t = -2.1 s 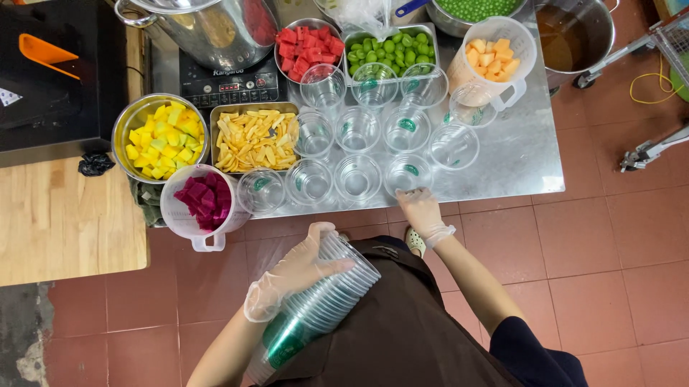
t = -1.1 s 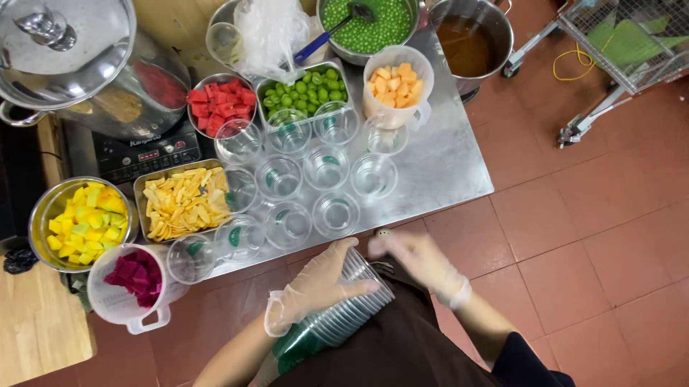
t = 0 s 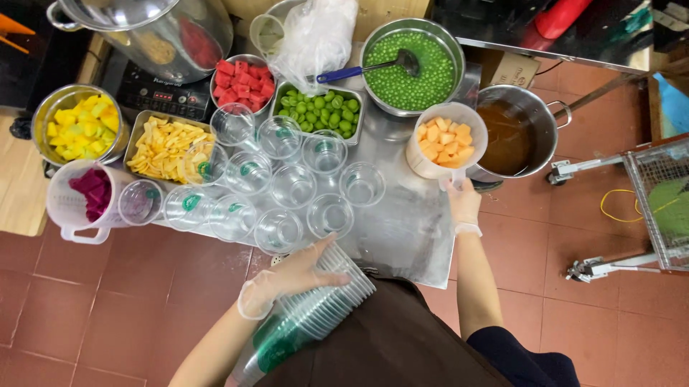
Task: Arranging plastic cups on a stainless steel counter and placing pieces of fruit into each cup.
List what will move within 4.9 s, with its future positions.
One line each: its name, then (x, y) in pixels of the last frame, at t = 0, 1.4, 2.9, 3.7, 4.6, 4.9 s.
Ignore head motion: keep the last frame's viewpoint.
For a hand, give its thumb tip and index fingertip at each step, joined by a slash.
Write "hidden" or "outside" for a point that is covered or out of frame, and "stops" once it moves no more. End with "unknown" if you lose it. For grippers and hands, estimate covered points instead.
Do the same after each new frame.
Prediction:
stack of clear plastic cups: (307, 312) (300, 314) (324, 318) (323, 328) (268, 331) (252, 322)
left hand: (345, 284)/(331, 234) (330, 277)/(305, 232) (363, 303)/(327, 247) (359, 305)/(333, 254) (299, 320)/(281, 262) (282, 319)/(276, 260)
right hand: (446, 182)/(455, 183) (394, 150)/(387, 150) (366, 266)/(358, 278) (418, 200)/(418, 201) (297, 295)/(300, 305) (311, 282)/(306, 279)

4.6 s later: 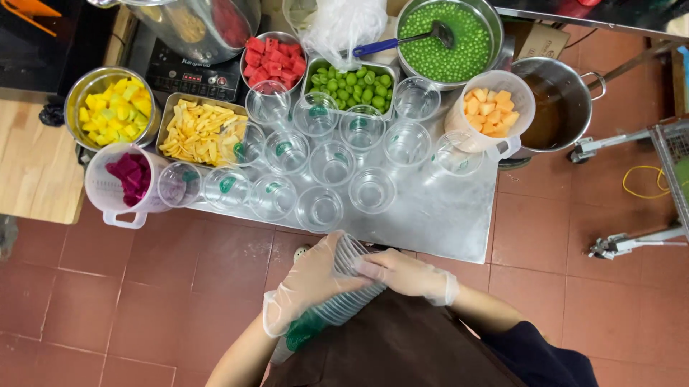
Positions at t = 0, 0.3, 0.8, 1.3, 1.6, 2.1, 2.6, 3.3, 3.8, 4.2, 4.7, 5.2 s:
stack of clear plastic cups: (334, 299) (319, 290) (321, 280) (334, 263) (325, 260) (318, 246) (315, 286) (282, 279) (297, 255) (440, 302) (502, 239) (500, 215)
clear plastic cup: hidden hidden hidden (413, 234) (437, 202) (429, 193) stops
clear plastic cup: hidden hidden hidden hidden hidden hidden hidden (432, 256) (401, 232) stops
left hand: (368, 285)/(339, 231) (351, 285)/(335, 230) (366, 278)/(359, 223) (379, 243)/(379, 210) (346, 247)/(365, 199) (344, 232)/(343, 176) (341, 302)/(358, 234) (299, 287)/(317, 231) (291, 283)/(306, 216) (405, 338)/(436, 282) (430, 270)/(451, 227) (433, 226)/(452, 185)
right hand: (361, 263)/(360, 274) (376, 249)/(365, 248) (372, 258)/(356, 256) (448, 228)/(441, 230) (434, 224)/(433, 215) (395, 220)/(398, 206) (366, 282)/(351, 281) (430, 274)/(433, 266) (387, 254)/(388, 240) (492, 325)/(465, 290) (526, 252)/(520, 259) (532, 209)/(543, 211)

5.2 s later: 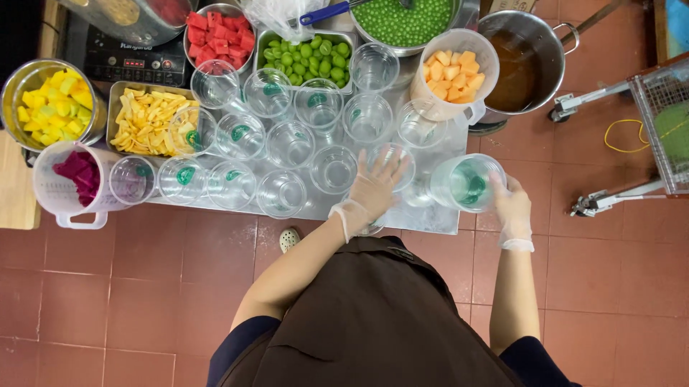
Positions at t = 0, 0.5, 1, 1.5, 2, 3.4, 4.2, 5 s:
handful of watermelon cubes: hidden hidden hidden hidden hidden hidden (254, 45) (222, 138)
left hand: (392, 200)/(407, 156) (315, 168)/(330, 130) (246, 165)/(241, 127) (170, 123)/(154, 95) (221, 52)/outside (220, 93)/(225, 78) (235, 47)/(247, 23) (199, 131)/(206, 113)
right hand: (492, 174)/(505, 175) (490, 164)/(517, 154) (484, 159)/(496, 163) (385, 162)/(390, 152) (254, 174)/(253, 174) (207, 82)/(212, 79) (224, 123)/(222, 111) (208, 179)/(221, 163)

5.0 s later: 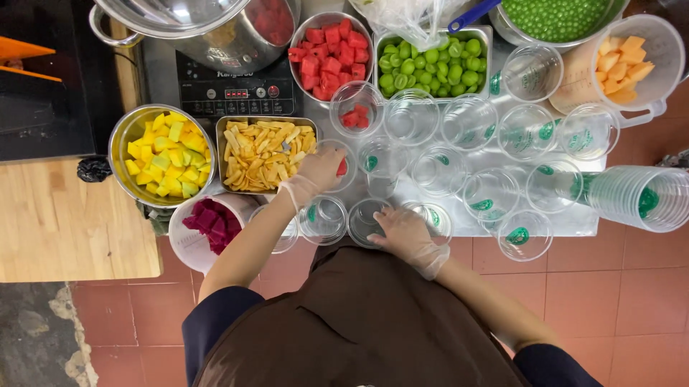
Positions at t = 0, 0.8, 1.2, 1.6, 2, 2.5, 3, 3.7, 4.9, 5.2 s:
handful of watermelon cubes: hidden hidden hidden hidden (331, 68) (322, 143) (334, 205) (326, 206) stops
handful of watermelon cubes: hidden hidden hidden hidden hidden hidden hidden hidden (312, 52) (282, 156)
left hand: (337, 174)/(342, 153) (372, 185)/(374, 182) (353, 169)/(376, 153) (340, 89)/(338, 44) (330, 83)/(337, 60) (328, 157)/(319, 138) (339, 217)/(331, 205) (324, 83)/(310, 34) (322, 71)/(312, 52) (299, 166)/(287, 148)
right hand: (373, 234)/(380, 213) (382, 239)/(379, 226) (380, 246)/(376, 225) (389, 254)/(399, 270) (411, 215)/(401, 222) (381, 213)/(373, 217) (388, 230)/(379, 240) (383, 239)/(378, 227) (366, 208)/(356, 216) (358, 232)/(350, 240)

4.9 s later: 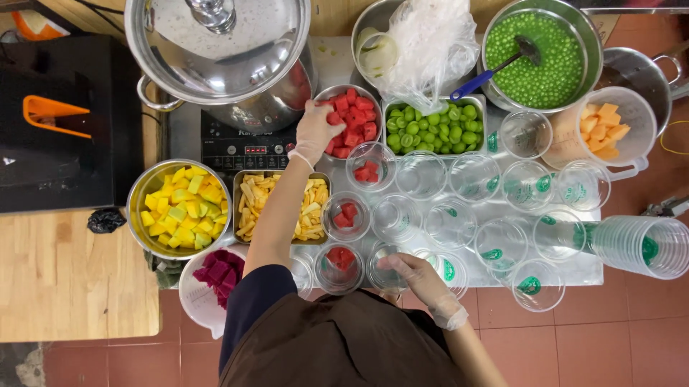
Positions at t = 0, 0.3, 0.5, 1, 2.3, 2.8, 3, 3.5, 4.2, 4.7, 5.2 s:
handful of watermelon cubes: (333, 116) (310, 210) (296, 273) hidden hidden hidden hidden hidden hidden hidden hidden
handful of watermelon cubes: hidden hidden hidden hidden hidden hidden hidden (359, 97) (408, 176) stops
left hand: (341, 131)/(333, 116) (327, 218)/(315, 200) (308, 274)/(291, 262) (303, 259)/(292, 263) (359, 127)/(372, 107) (355, 109)/(357, 97) (364, 109)/(360, 92) (369, 113)/(363, 100) (407, 148)/(407, 140) (351, 146)/(342, 124) (345, 136)/(343, 117)
right hand: (392, 258)/(380, 267) (386, 282)/(376, 291) (385, 302)/(378, 311) (394, 317)/(387, 324) (397, 253)/(384, 259) (404, 267)/(390, 272) (407, 273)/(394, 277) (426, 246)/(408, 251) (439, 233)/(423, 237) (425, 238)/(409, 243) (419, 239)/(404, 245)

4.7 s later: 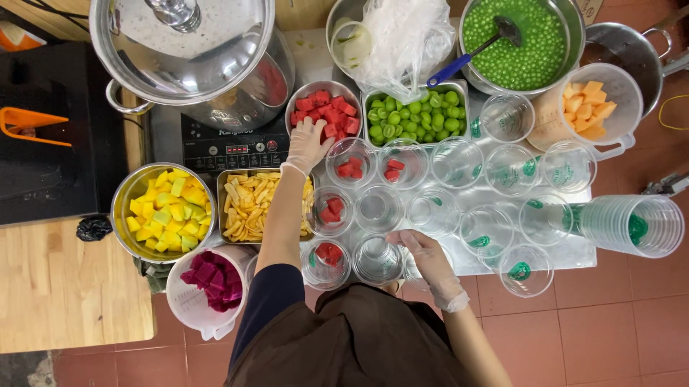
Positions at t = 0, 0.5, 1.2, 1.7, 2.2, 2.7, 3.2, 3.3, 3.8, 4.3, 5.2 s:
handful of watermelon cubes: hidden (325, 123) (397, 202) (374, 208) stops
handful of watermelon cubes: hidden hidden hidden hidden hidden (316, 118) (384, 253) (390, 278) (387, 270) (377, 249) (377, 249)
left hand: (334, 143)/(323, 122) (327, 134)/(324, 115) (395, 214)/(396, 192) (348, 160)/(344, 144) (324, 121)/(310, 101) (321, 125)/(314, 110) (387, 257)/(388, 237) (394, 281)/(395, 261) (385, 260)/(387, 251) (337, 138)/(333, 95) (326, 126)/(323, 108)
right hand: (405, 234)/(391, 239) (399, 235)/(386, 242) (425, 231)/(412, 234) (430, 235)/(414, 240) (406, 228)/(391, 234) (404, 235)/(388, 241) (432, 249)/(414, 253) (435, 255)/(416, 260) (426, 268)/(410, 277) (413, 240)/(395, 248) (406, 244)/(391, 250)

